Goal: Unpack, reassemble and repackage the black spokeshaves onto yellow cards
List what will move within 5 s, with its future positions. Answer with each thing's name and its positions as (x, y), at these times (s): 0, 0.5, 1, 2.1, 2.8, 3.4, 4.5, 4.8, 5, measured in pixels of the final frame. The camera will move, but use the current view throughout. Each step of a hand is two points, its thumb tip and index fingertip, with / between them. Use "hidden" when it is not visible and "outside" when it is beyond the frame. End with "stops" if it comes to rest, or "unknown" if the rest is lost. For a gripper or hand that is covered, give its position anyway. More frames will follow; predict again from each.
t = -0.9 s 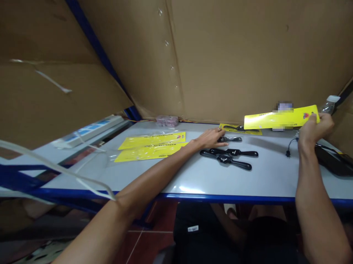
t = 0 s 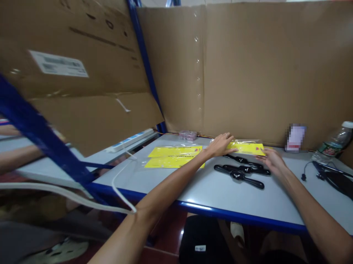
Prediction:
yellow backing card: (243, 148) (239, 147) (194, 139) (182, 144) stops
clear plastic blister cover: (239, 144) (237, 145) (193, 136) (180, 142) stops
yellow backing card: (255, 148) (255, 148) (255, 148) (253, 154) (247, 133) (235, 126) (244, 145) stops
clear plastic blister cover: (253, 146) (253, 146) (253, 146) (251, 151) (243, 134) (231, 128) (241, 144) stops
black spokeshave: (254, 147) (254, 147) (254, 147) (253, 152) (248, 138) (237, 136) (245, 147) stops
left hand: (238, 150)/(234, 142) (234, 153)/(238, 142) (187, 142)/(193, 136) (236, 156)/(235, 152) (247, 140)/(246, 144) (247, 139)/(239, 125) (242, 158)/(242, 139) stops
right hand: (261, 152)/(262, 148) (258, 149)/(255, 146) (273, 146)/(271, 147) (260, 158)/(262, 156) (248, 152)/(255, 147) (240, 153)/(238, 148) (265, 140)/(267, 145) (266, 141)/(267, 145) (266, 143)/(266, 146)

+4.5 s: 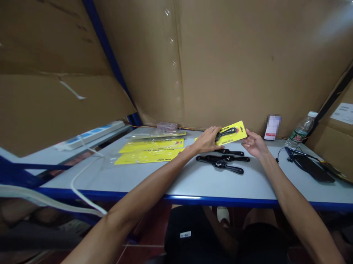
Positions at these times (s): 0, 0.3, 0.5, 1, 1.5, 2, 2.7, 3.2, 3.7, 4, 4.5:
yellow backing card: (223, 135) (225, 135) (223, 136) (221, 142) (228, 140) (241, 143) (258, 133) (244, 135) (244, 132) (224, 137) (222, 140)
clear plastic blister cover: (222, 134) (223, 134) (222, 135) (220, 139) (220, 138) (214, 142) (217, 143) (223, 142) (215, 133) (222, 133) (220, 138)
black spokeshave: (221, 135) (221, 136) (220, 136) (219, 140) (224, 138) (222, 142) (227, 146) stops
left hand: (224, 148)/(224, 130) (225, 150)/(225, 130) (223, 149)/(225, 131) (220, 151)/(226, 134) (221, 146)/(221, 137) (218, 148)/(217, 140) (223, 150)/(221, 142) (225, 148)/(224, 138) (219, 141)/(218, 128) (223, 144)/(224, 130) (223, 147)/(228, 133)
right hand: (244, 129)/(246, 134) (244, 130)/(246, 134) (244, 132)/(245, 135) (238, 138)/(239, 142) (240, 133)/(240, 134) (264, 134)/(267, 134) (282, 131)/(283, 133) (263, 132)/(263, 133) (262, 132)/(262, 133) (244, 132)/(244, 135) (238, 135)/(240, 138)

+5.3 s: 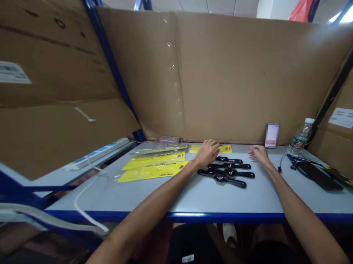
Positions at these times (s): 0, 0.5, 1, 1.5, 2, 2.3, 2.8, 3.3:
black spokeshave: (224, 159) (229, 159) (229, 159) (230, 160) (229, 159) (229, 161) stops
left hand: (219, 150)/(221, 148) (218, 160)/(217, 156) (217, 160)/(217, 156) (218, 160)/(218, 156) (221, 161)/(219, 158) stops
right hand: (246, 147)/(247, 147) (237, 157)/(239, 156) (239, 159)/(240, 156) (239, 158)/(241, 156) (237, 158)/(239, 156) (234, 160)/(236, 158) (233, 159)/(234, 157) (233, 159)/(233, 161)

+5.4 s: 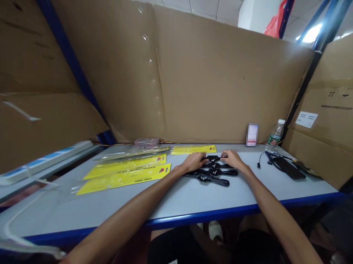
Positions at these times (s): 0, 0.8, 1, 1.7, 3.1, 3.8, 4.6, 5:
black spokeshave: (213, 158) (212, 158) (212, 157) (198, 137) (198, 140) (205, 157) (207, 160) (209, 159)
black spokeshave: (215, 166) (215, 166) (215, 166) (215, 164) (237, 150) (243, 149) stops
black spokeshave: (215, 172) (214, 172) (214, 173) (215, 173) (239, 154) stops
black spokeshave: (205, 177) (204, 178) (203, 180) (207, 180) (229, 152) (230, 148) (233, 151) (233, 151)
right hand: (219, 158)/(220, 155) (212, 188)/(218, 166) (213, 183)/(217, 168) (214, 189)/(218, 159) (223, 156)/(224, 150) (224, 147)/(226, 144) (209, 163)/(212, 162) (209, 164)/(211, 162)

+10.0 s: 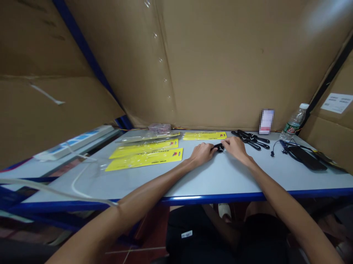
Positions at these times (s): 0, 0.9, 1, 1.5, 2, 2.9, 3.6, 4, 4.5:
right hand: (222, 141)/(222, 147) (219, 149)/(221, 147) (222, 149)/(221, 148) (221, 145)/(223, 145) (218, 147)/(220, 145) (218, 146)/(221, 144) (216, 146)/(219, 144) (219, 146)/(222, 146) (217, 148)/(219, 144)

